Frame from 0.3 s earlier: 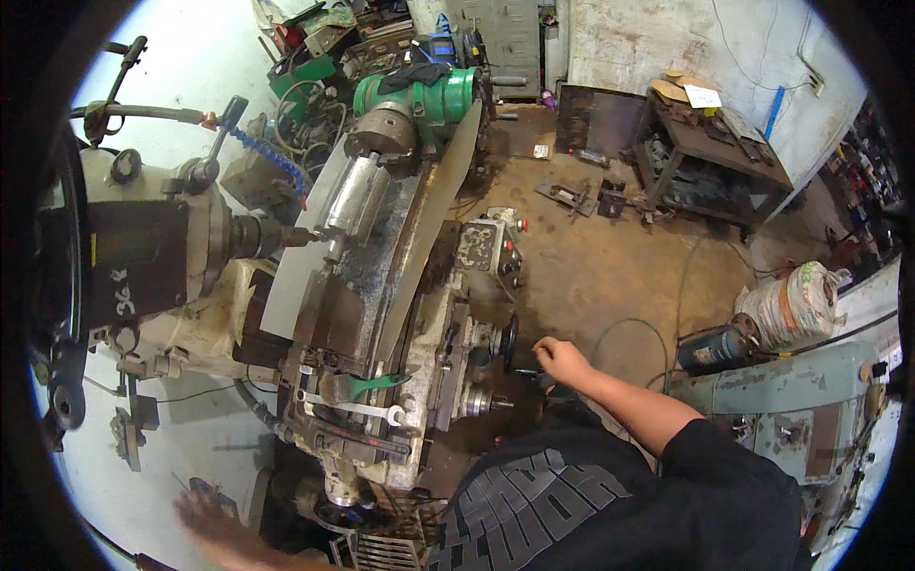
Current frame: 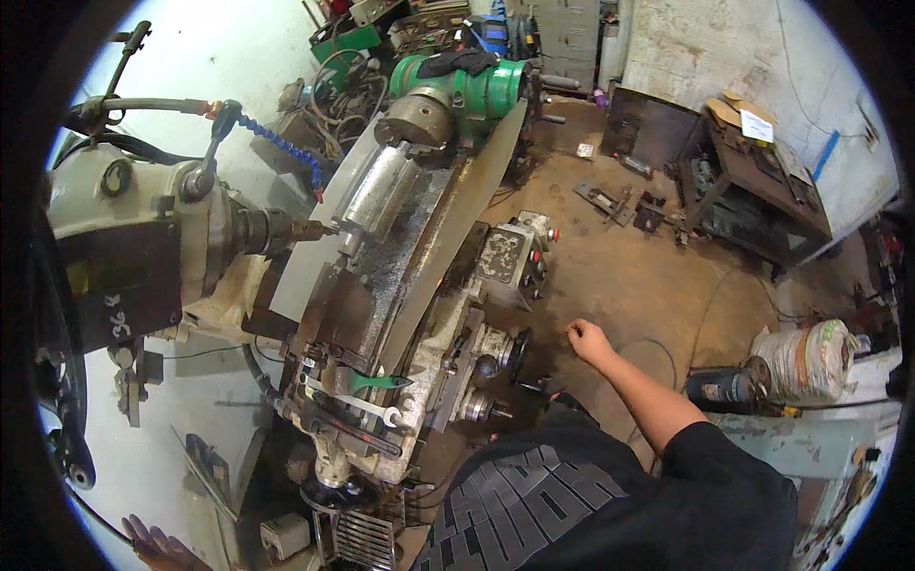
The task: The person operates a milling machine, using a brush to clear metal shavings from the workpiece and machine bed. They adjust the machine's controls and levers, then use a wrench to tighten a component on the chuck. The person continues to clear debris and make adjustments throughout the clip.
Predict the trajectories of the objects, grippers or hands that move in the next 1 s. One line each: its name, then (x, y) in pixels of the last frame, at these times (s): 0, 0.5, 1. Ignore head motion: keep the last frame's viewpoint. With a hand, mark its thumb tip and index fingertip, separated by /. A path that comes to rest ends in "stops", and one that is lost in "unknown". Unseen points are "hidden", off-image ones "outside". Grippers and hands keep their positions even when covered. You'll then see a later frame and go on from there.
right hand: (570, 330)/(568, 330) (549, 268)/(547, 270) (547, 234)/(545, 239)

